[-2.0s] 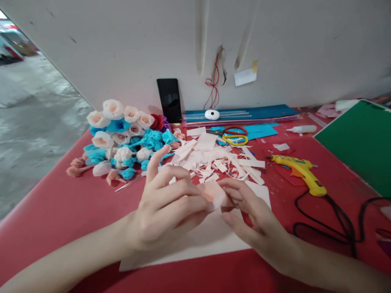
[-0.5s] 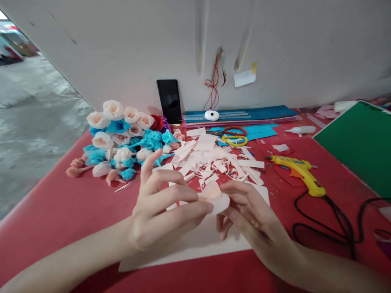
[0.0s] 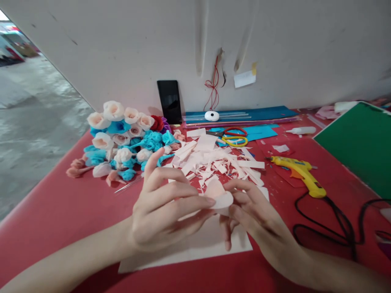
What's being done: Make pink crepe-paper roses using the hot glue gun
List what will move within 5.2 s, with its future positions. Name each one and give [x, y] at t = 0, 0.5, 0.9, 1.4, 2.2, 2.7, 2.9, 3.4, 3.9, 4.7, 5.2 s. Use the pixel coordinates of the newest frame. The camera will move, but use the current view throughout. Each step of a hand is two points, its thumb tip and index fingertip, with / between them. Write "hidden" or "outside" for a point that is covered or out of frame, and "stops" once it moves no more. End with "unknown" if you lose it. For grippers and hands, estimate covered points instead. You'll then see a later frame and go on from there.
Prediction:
pale pink crepe-paper rose in progress: [218, 198] [218, 201] [222, 199] [219, 213] [224, 209] [221, 222] [220, 226] [220, 235] [219, 244] [222, 248] [225, 246]
left hand: [204, 199]/[211, 203] [205, 206]/[210, 212] [195, 197]/[207, 194] [214, 227]/[224, 178] [206, 208]/[223, 207] [210, 216]/[219, 221] [211, 218]/[219, 222] [212, 228]/[217, 230] [212, 233]/[217, 235] [207, 227]/[229, 229] [208, 226]/[230, 224]
right hand: [231, 204]/[225, 192] [221, 212]/[218, 193] [227, 199]/[218, 199] [224, 207]/[215, 218] [228, 211]/[220, 206] [229, 220]/[222, 215] [229, 223]/[219, 218] [228, 231]/[225, 234] [233, 242]/[223, 235] [237, 243]/[229, 241] [239, 238]/[227, 233]

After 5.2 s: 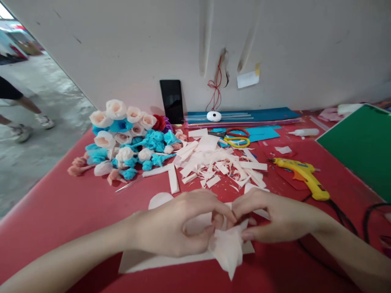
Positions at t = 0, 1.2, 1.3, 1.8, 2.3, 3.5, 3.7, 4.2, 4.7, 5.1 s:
pale pink crepe-paper rose in progress: [229, 248] [233, 244] [234, 245] [232, 244] [228, 244] [209, 218] [209, 218] [211, 215] [225, 217] [230, 228]
left hand: [211, 227]/[234, 226] [226, 229]/[226, 231] [225, 227]/[227, 230] [227, 230]/[228, 230] [224, 213]/[231, 221] [222, 238]/[233, 181] [215, 235]/[234, 189] [212, 236]/[236, 203] [224, 226]/[232, 206] [226, 231]/[234, 217]
right hand: [243, 241]/[230, 236] [247, 237]/[232, 226] [247, 237]/[232, 227] [246, 236]/[231, 226] [241, 232]/[228, 225] [220, 224]/[219, 220] [218, 226]/[221, 226] [224, 217]/[223, 218] [237, 215]/[228, 206] [222, 222]/[217, 200]

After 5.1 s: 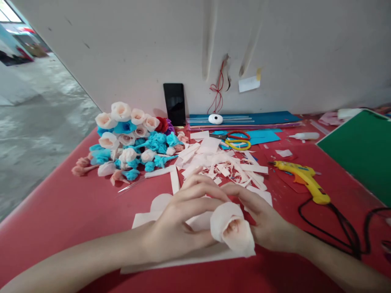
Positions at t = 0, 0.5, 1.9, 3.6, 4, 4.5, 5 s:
pale pink crepe-paper rose in progress: [232, 229] [229, 211] [225, 225] [236, 230] [211, 203] [209, 203] [211, 195]
large pale pink crepe-paper petal: [199, 221] [199, 221] [218, 183] [229, 203] [225, 178] [225, 174] [222, 169]
left hand: [229, 232]/[236, 218] [219, 214]/[228, 194] [208, 183]/[203, 183] [226, 227]/[246, 210] [216, 212]/[214, 205] [202, 212]/[200, 201] [212, 207]/[213, 193]
right hand: [224, 223]/[219, 202] [225, 212]/[221, 202] [226, 225]/[218, 219] [229, 226]/[224, 229] [218, 211]/[212, 205] [218, 212]/[215, 214] [218, 209]/[210, 211]

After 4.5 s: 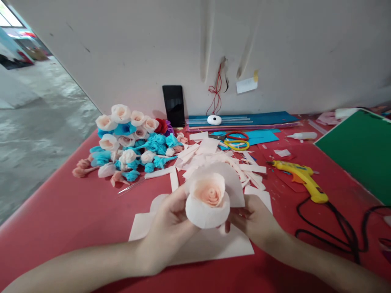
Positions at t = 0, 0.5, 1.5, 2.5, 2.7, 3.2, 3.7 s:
pale pink crepe-paper rose in progress: [208, 202] [209, 194] [215, 192] [218, 199] [219, 202] [218, 217] [217, 219]
large pale pink crepe-paper petal: [224, 173] [220, 169] [227, 175] [223, 185] [220, 189] [229, 202] [229, 202]
left hand: [201, 211]/[198, 200] [210, 205]/[210, 192] [221, 208]/[219, 182] [214, 213]/[217, 167] [213, 221]/[212, 162] [212, 220]/[225, 224] [209, 211]/[214, 220]
right hand: [216, 211]/[213, 213] [216, 208]/[209, 210] [223, 206]/[229, 220] [232, 223]/[236, 233] [230, 221]/[238, 231] [221, 228]/[232, 232] [219, 227]/[228, 234]

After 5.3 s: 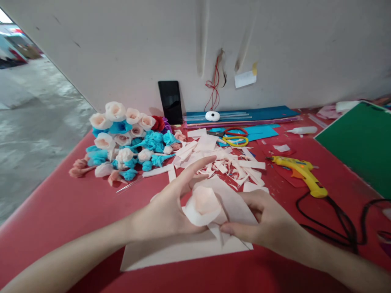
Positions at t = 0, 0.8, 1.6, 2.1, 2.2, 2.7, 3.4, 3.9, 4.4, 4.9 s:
pale pink crepe-paper rose in progress: [204, 207] [201, 210] [199, 213] [200, 212] [200, 213] [200, 214] [206, 195] [207, 199] [209, 199] [213, 204]
large pale pink crepe-paper petal: [230, 200] [226, 206] [218, 204] [219, 206] [219, 209] [216, 211] [212, 188] [217, 193] [221, 193] [224, 197]
rectangular pale pink paper sheet: [188, 244] [188, 244] [188, 244] [195, 226] [195, 221] [195, 220] [201, 219] stops
right hand: [220, 229]/[228, 226] [221, 225]/[232, 236] [221, 220]/[225, 229] [217, 222]/[223, 228] [217, 224]/[221, 226] [221, 228]/[218, 219] [225, 187]/[224, 194] [223, 186]/[227, 196] [230, 178]/[229, 184] [284, 189]/[278, 184]

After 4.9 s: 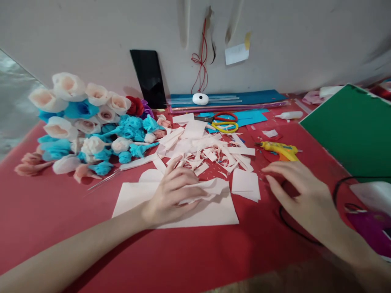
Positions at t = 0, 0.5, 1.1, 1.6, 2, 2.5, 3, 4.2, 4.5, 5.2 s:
pale pink crepe-paper rose in progress: [202, 195] [204, 198] [194, 191] [194, 192] [194, 193] [193, 191] [192, 192] [198, 192] [199, 193] [199, 197]
large pale pink crepe-paper petal: [214, 187] [215, 189] [207, 181] [209, 182] [208, 182] [208, 181] [206, 187] [203, 199] [202, 199] [209, 189]
left hand: [200, 195]/[206, 194] [200, 197]/[207, 196] [199, 191]/[204, 189] [201, 193]/[204, 190] [201, 193]/[204, 189] [201, 193]/[203, 187] [202, 196]/[203, 179] [205, 199]/[203, 192] [205, 200]/[204, 190] [202, 197]/[212, 191]
right hand: [275, 174]/[269, 169] [274, 178]/[272, 167] [214, 194]/[216, 193] [210, 193]/[219, 199] [210, 192]/[214, 195] [210, 192]/[227, 199] [211, 195]/[208, 195] [216, 196]/[206, 190] [215, 196]/[205, 188] [219, 183]/[218, 191]

